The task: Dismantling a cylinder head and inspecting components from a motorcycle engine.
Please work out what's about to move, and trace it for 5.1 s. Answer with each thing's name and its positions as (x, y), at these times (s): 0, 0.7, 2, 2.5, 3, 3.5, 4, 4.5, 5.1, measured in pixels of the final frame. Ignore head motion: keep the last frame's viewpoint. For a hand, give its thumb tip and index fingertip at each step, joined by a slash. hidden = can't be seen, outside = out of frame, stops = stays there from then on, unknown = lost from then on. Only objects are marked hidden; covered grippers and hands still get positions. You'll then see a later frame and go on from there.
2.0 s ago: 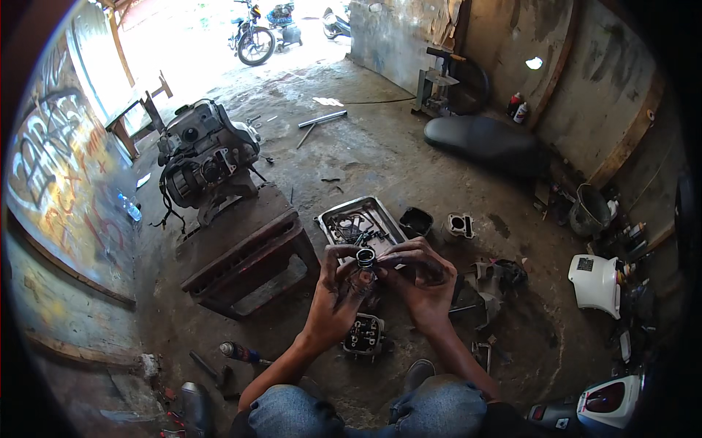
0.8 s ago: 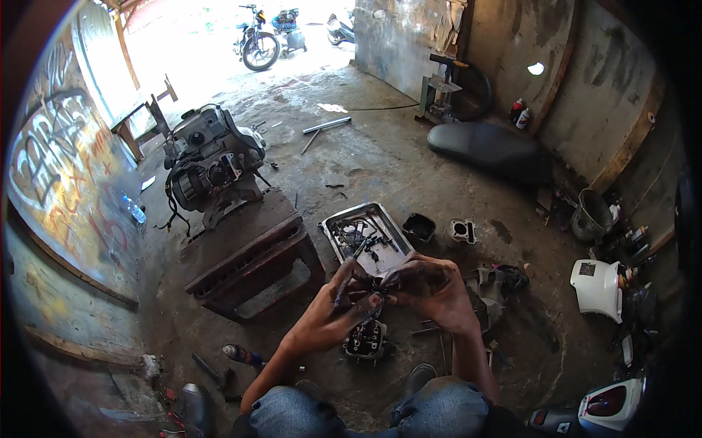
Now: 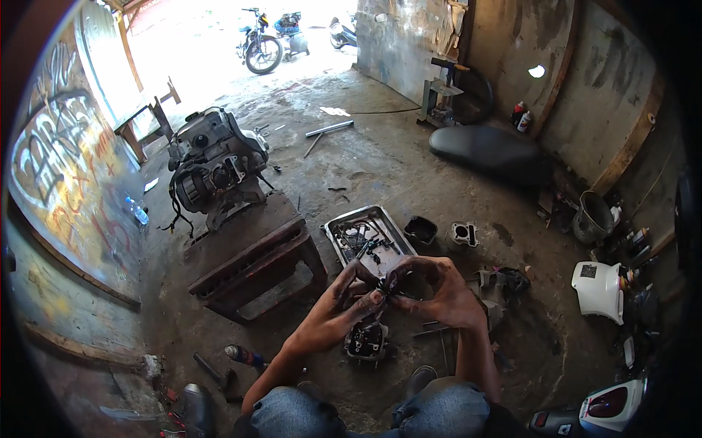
small dark coil valve spring: (387, 290) (376, 292) (396, 269) hidden hidden hidden hidden hidden hidden
finned metal cylinder head: (366, 343) (366, 343) (366, 343) (368, 340) (361, 323) (323, 274) (293, 206) (301, 214) (306, 243)
left hand: (379, 299)/(379, 276) (356, 284)/(380, 283) (340, 344)/(336, 343) (364, 333)/(338, 336) (355, 319)/(341, 319) (309, 252)/(344, 247) (327, 274)/(325, 237) (316, 243)/(326, 221) (295, 254)/(336, 240)
right hand: (394, 305)/(391, 284) (384, 304)/(382, 279) (394, 274)/(398, 268) (380, 332)/(389, 337) (363, 326)/(394, 309) (345, 309)/(369, 233) (330, 287)/(353, 155) (346, 279)/(365, 163) (347, 291)/(328, 244)

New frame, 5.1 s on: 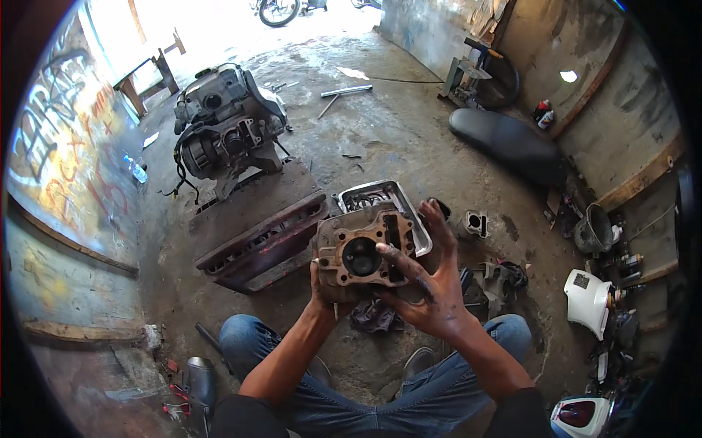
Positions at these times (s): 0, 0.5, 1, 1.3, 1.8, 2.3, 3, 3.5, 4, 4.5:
finned metal cylinder head: (360, 254) (356, 250) (369, 250) (376, 254) (382, 260) (375, 244) (358, 237) (361, 245) (378, 257) (372, 257)
thin steel engine valve: hidden hidden hidden hidden hidden hidden hidden (389, 279) (402, 290) (399, 285)
left hand: (324, 242)/(366, 228) (327, 246)/(362, 227) (324, 250)/(362, 231) (340, 250)/(373, 234) (335, 248)/(376, 239) (359, 258)/(373, 239) (314, 241)/(338, 221) (304, 234)/(345, 214) (328, 241)/(364, 232) (328, 247)/(361, 230)
right hand: (383, 292)/(378, 251) (389, 279)/(399, 232) (423, 246)/(427, 216) (402, 268)/(405, 238) (429, 263)/(438, 241) (416, 217)/(423, 215) (401, 226)/(401, 227) (383, 285)/(375, 270) (398, 286)/(401, 262) (387, 291)/(398, 259)

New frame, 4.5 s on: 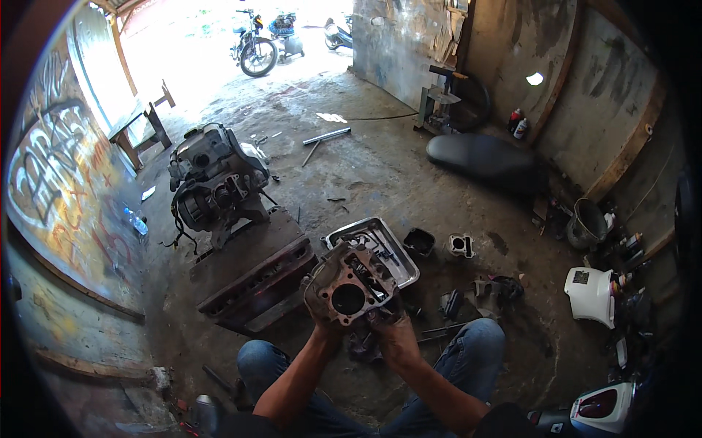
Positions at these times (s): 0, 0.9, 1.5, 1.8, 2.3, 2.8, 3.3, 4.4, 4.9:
finned metal cylinder head: (349, 289) (357, 282) (365, 288) (365, 289) (359, 295) (362, 310) (357, 300) (376, 300) (374, 298)
left hand: (312, 285)/(342, 267) (311, 280)/(351, 262) (324, 272)/(355, 265) (333, 266)/(360, 266) (339, 266)/(361, 268) (350, 300)/(361, 288) (338, 284)/(358, 282) (335, 280)/(364, 281) (331, 277)/(363, 281)
right hand: (367, 318)/(376, 289) (375, 312)/(378, 292) (384, 308)/(390, 290) (380, 310)/(387, 288) (383, 307)/(385, 294) (383, 326)/(376, 304) (383, 313)/(377, 290) (407, 303)/(389, 287) (391, 317)/(395, 289)

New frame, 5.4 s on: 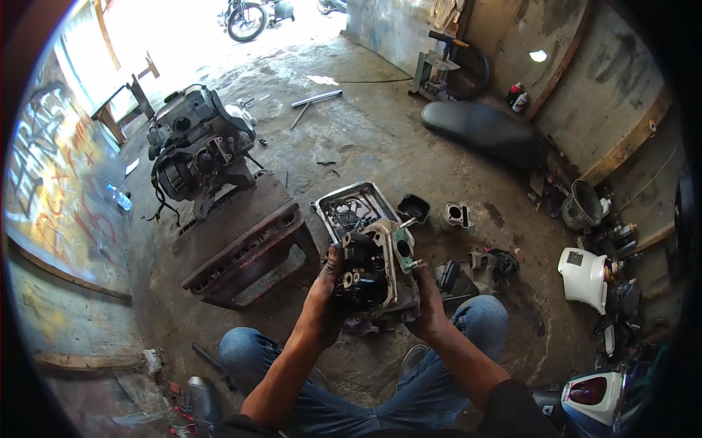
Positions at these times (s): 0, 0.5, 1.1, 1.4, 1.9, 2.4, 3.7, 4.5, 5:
finned metal cylinder head: (375, 272) (375, 269) (364, 270) (364, 268) (367, 261) (368, 259) (350, 255) (361, 253) (360, 252)
left hand: (329, 246)/(364, 254) (325, 250)/(361, 250) (336, 263)/(340, 246) (349, 264)/(331, 241) (357, 257)/(339, 236) (369, 263)/(343, 242) (361, 272)/(313, 231) (374, 272)/(324, 230) (371, 271)/(323, 231)
right hand: (419, 262)/(386, 261) (417, 261)/(392, 257) (425, 256)/(401, 253) (409, 273)/(408, 245) (398, 284)/(398, 249) (412, 236)/(387, 238) (392, 277)/(387, 235) (399, 269)/(400, 229) (395, 271)/(397, 234)

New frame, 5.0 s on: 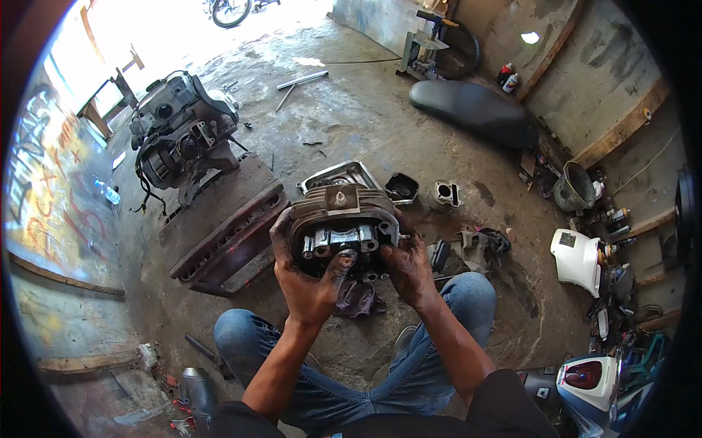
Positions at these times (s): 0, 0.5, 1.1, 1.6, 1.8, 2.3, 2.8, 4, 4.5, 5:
finned metal cylinder head: (343, 231) (340, 234) (345, 244) (352, 245) (357, 248) (350, 245) (367, 249) (348, 255) stops
left hand: (354, 250)/(304, 210) (310, 241)/(295, 215) (290, 243)/(326, 227) (291, 238)/(334, 224) (295, 242)/(337, 226) (298, 236)/(340, 224) (307, 241)/(347, 231) (294, 252)/(328, 243) (299, 246)/(337, 240) (299, 250)/(344, 236)
right hand: (381, 250)/(382, 212) (408, 228)/(389, 211) (384, 230)/(369, 224) (392, 235)/(376, 223) (393, 230)/(373, 226) (389, 230)/(371, 220) (400, 230)/(386, 231) (377, 234)/(361, 242) (382, 230)/(366, 241) (387, 245)/(382, 230)

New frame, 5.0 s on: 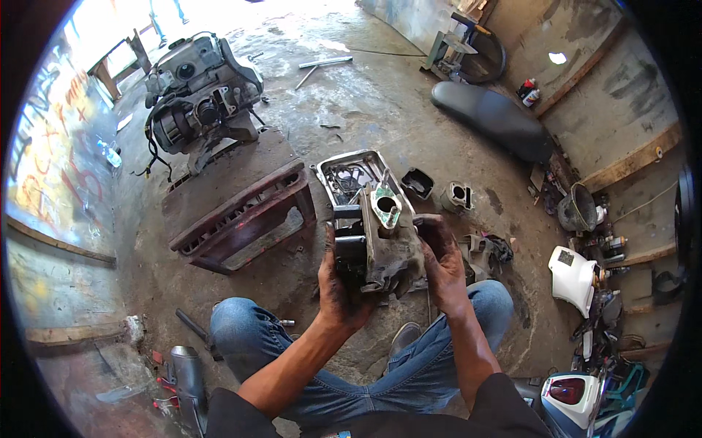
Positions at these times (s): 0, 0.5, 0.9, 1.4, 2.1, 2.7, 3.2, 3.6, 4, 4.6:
finned metal cylinder head: (376, 243) (388, 245) (390, 247) (390, 244) (377, 251) (383, 252) (392, 256) (386, 252) (376, 247) (336, 247)
thin steel engine valve: hidden hidden hidden hidden hidden hidden hidden hidden (443, 224) (417, 224)
left hand: (327, 234)/(374, 225) (334, 239)/(379, 229) (334, 238)/(377, 231) (332, 237)/(381, 227) (334, 252)/(374, 240) (334, 248)/(380, 237) (330, 252)/(375, 240) (328, 252)/(375, 236) (328, 250)/(373, 233) (298, 252)/(339, 232)
right hand: (421, 239)/(413, 224) (425, 233)/(413, 225) (433, 228)/(414, 221) (433, 232)/(419, 225) (412, 238)/(402, 237) (420, 232)/(407, 231) (429, 234)/(413, 227) (427, 243)/(423, 224) (443, 231)/(437, 230) (445, 242)/(431, 227)

